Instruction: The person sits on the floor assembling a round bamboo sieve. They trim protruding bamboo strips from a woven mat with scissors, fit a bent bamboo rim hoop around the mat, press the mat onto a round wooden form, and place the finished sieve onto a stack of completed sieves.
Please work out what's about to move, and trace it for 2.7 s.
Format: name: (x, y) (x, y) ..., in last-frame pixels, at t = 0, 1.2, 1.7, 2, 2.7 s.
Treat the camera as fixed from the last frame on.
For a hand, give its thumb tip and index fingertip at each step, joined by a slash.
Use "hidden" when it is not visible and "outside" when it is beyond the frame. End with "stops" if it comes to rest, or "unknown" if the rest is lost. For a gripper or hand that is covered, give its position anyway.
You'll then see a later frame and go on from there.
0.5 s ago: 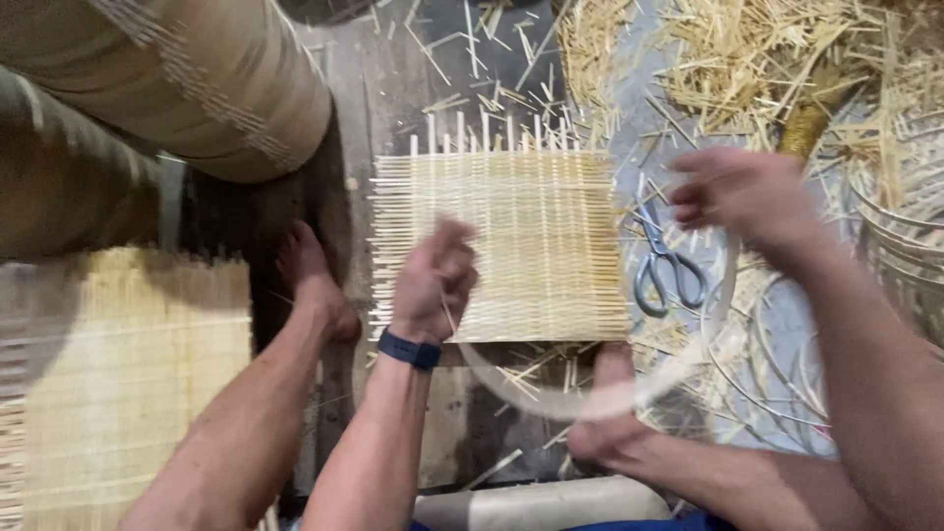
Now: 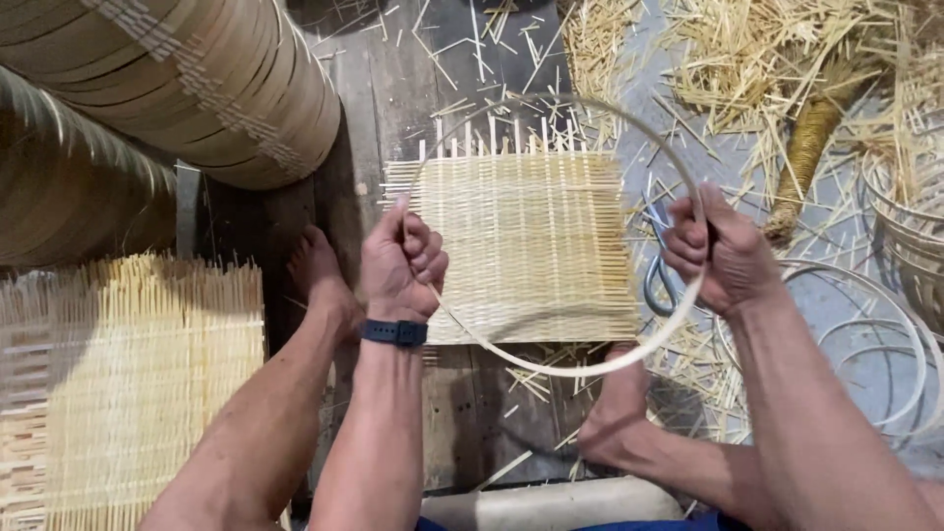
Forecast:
bamboo rim hoop: (555, 236) (502, 239) (507, 251) (511, 249) (532, 248)
left hand: (397, 201)/(409, 233) (417, 259)/(406, 254) (422, 263)/(414, 257) (422, 267)/(416, 265) (504, 171)/(503, 164)
right hand: (710, 184)/(676, 217) (588, 240)/(593, 234) (590, 251)/(598, 245) (597, 253)/(604, 248) (483, 340)/(479, 287)

